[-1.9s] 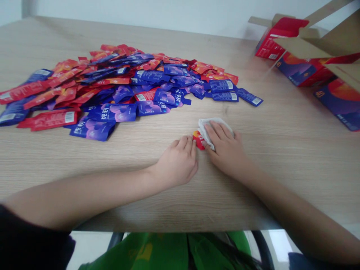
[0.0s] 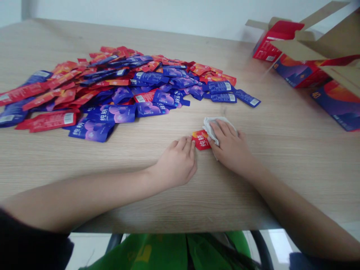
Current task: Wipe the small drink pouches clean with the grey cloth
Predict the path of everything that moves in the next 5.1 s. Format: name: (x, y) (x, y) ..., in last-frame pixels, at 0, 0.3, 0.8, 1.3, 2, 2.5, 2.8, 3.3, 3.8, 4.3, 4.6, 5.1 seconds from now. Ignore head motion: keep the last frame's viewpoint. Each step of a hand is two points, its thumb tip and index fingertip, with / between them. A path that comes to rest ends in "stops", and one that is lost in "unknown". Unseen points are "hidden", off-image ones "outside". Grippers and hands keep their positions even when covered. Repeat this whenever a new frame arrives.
light grey cloth: (216, 129) (201, 133) (212, 129) (216, 129) (214, 129) (216, 128) (205, 131) (214, 128) (213, 128) (214, 129) (203, 132) (209, 130)
right hand: (209, 139)/(209, 124) (197, 147)/(195, 131) (205, 141)/(205, 126) (210, 139)/(211, 125) (208, 139)/(208, 125) (209, 138)/(210, 125) (200, 145)/(199, 129) (207, 139)/(206, 125) (208, 139)/(207, 125) (209, 139)/(208, 125) (200, 145)/(197, 130) (203, 143)/(202, 127)

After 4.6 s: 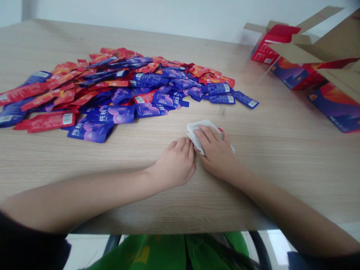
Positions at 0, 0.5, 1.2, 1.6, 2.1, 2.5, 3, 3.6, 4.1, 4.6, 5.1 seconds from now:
light grey cloth: (202, 133) (208, 131) (201, 134) (211, 130) (214, 129) (205, 133) (200, 133) stops
right hand: (199, 146)/(197, 131) (202, 144)/(201, 128) (197, 149)/(194, 133) (205, 142)/(205, 127) (208, 140)/(208, 126) (203, 147)/(199, 131) (200, 149)/(195, 133) (201, 149)/(195, 132) (200, 149)/(195, 133) (199, 152)/(194, 135) (197, 150)/(194, 133)

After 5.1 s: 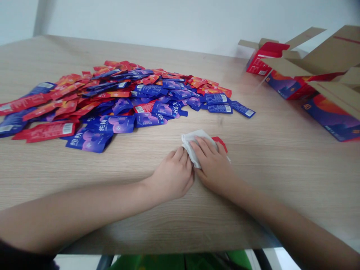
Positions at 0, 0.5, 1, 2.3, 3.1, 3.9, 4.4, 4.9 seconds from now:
light grey cloth: (197, 144) (200, 143) (203, 142) (203, 142) (209, 141) (209, 142) (206, 142) (204, 143)
right hand: (196, 160)/(193, 142) (197, 160)/(195, 142) (198, 157)/(198, 140) (201, 158)/(198, 141) (203, 155)/(202, 139) (204, 156)/(203, 139) (203, 156)/(201, 140) (202, 157)/(199, 140)

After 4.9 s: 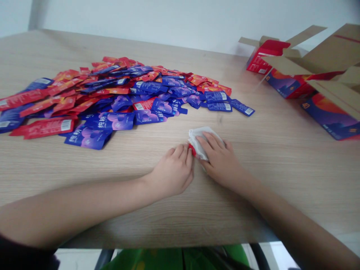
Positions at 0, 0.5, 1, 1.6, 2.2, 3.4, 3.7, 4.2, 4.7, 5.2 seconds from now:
light grey cloth: (204, 140) (201, 140) (200, 141) (208, 140) (211, 138) (206, 139) (202, 141) (202, 140) (202, 140) (207, 140)

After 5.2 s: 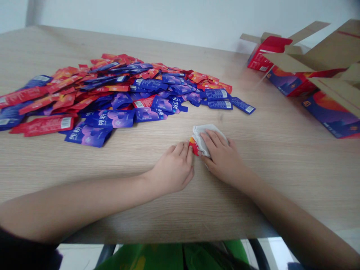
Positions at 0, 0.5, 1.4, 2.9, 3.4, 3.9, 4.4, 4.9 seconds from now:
light grey cloth: (207, 138) (201, 139) (202, 138) (208, 137) (210, 136) (210, 136) (212, 135) (214, 135)
right hand: (203, 153)/(201, 135) (197, 155)/(195, 138) (198, 155)/(197, 137) (201, 151)/(202, 134) (202, 150)/(205, 133) (203, 150)/(204, 134) (203, 149)/(206, 133) (206, 149)/(209, 133)

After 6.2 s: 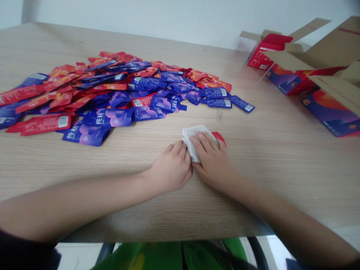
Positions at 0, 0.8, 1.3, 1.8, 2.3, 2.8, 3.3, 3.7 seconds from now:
light grey cloth: (197, 140) (212, 133) (214, 134) (211, 135) (202, 137) (203, 137) (201, 137) (197, 139)
right hand: (195, 157)/(193, 138) (205, 147)/(207, 131) (205, 148)/(207, 131) (204, 149)/(205, 132) (200, 154)/(197, 136) (199, 153)/(197, 135) (198, 153)/(196, 135) (194, 156)/(191, 138)

